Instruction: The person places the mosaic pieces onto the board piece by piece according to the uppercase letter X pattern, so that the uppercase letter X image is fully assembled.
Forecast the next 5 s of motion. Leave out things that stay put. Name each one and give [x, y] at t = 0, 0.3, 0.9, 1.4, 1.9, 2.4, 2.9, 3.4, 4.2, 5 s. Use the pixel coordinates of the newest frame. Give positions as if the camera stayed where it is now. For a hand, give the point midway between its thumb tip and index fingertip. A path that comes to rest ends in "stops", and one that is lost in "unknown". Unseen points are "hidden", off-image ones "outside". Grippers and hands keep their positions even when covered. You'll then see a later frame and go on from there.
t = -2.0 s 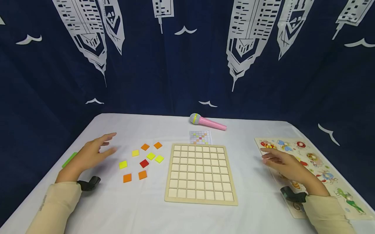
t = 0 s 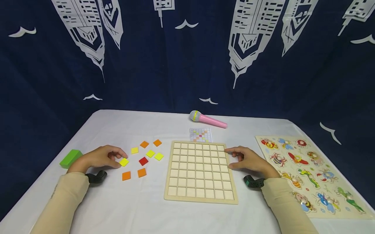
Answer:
yellow square mosaic tile: [124, 162] [125, 161] [129, 153] [141, 149] [157, 145] [170, 146] [179, 149] [183, 150] stops
left hand: [127, 163] [127, 163] [132, 156] [143, 151] [159, 147] [173, 147] [183, 149] [186, 151] [187, 152] [173, 145]

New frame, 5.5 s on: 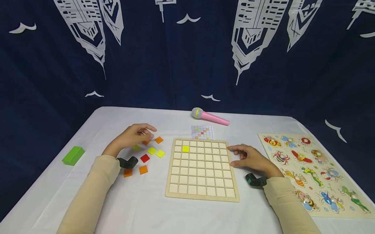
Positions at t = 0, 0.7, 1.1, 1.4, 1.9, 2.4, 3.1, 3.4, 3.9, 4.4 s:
orange square mosaic tile: [146, 142] [146, 142] [146, 142] [146, 142] [147, 141] [149, 136] [161, 135] [170, 136] [184, 137] [197, 139]
left hand: [158, 134] [150, 138] [150, 141] [149, 142] [150, 142] [151, 137] [164, 137] [173, 137] [186, 138] [200, 140]

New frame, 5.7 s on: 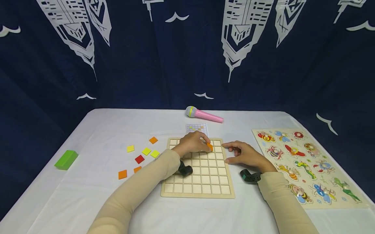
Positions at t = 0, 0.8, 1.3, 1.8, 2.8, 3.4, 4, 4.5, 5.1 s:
left hand: [215, 148] [215, 150] [215, 149] [206, 148] [152, 137] [136, 139] [133, 145] [136, 148] [136, 145]

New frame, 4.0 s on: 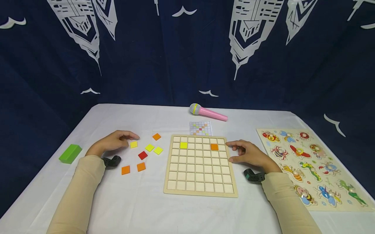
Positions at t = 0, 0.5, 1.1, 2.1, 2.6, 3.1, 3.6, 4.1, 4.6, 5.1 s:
yellow square mosaic tile: [134, 144] [136, 144] [137, 139] [148, 132] [160, 135] [171, 140] [183, 147] [190, 150] stops
left hand: [137, 142] [139, 144] [140, 141] [150, 133] [162, 136] [174, 141] [186, 148] [192, 151] stops

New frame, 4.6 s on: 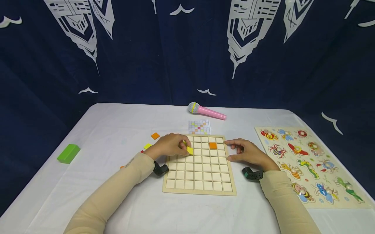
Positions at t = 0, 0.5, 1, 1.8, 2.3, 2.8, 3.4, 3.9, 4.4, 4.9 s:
orange square mosaic tile: [124, 170] [124, 170] [124, 170] [124, 170] [124, 170] [124, 170] [128, 169] [130, 167] [132, 162] [135, 161]
left hand: [193, 152] [192, 152] [189, 148] [160, 147] [133, 162] [126, 170] [130, 170] [131, 169] [133, 164] [136, 163]

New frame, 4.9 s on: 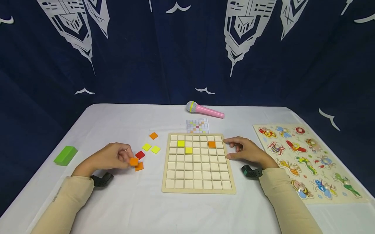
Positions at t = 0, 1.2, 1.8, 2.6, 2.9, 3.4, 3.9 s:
orange square mosaic tile: [134, 161] [168, 148] [184, 146] [201, 149] [203, 150] stops
left hand: [134, 163] [168, 148] [185, 147] [203, 149] [205, 150] stops

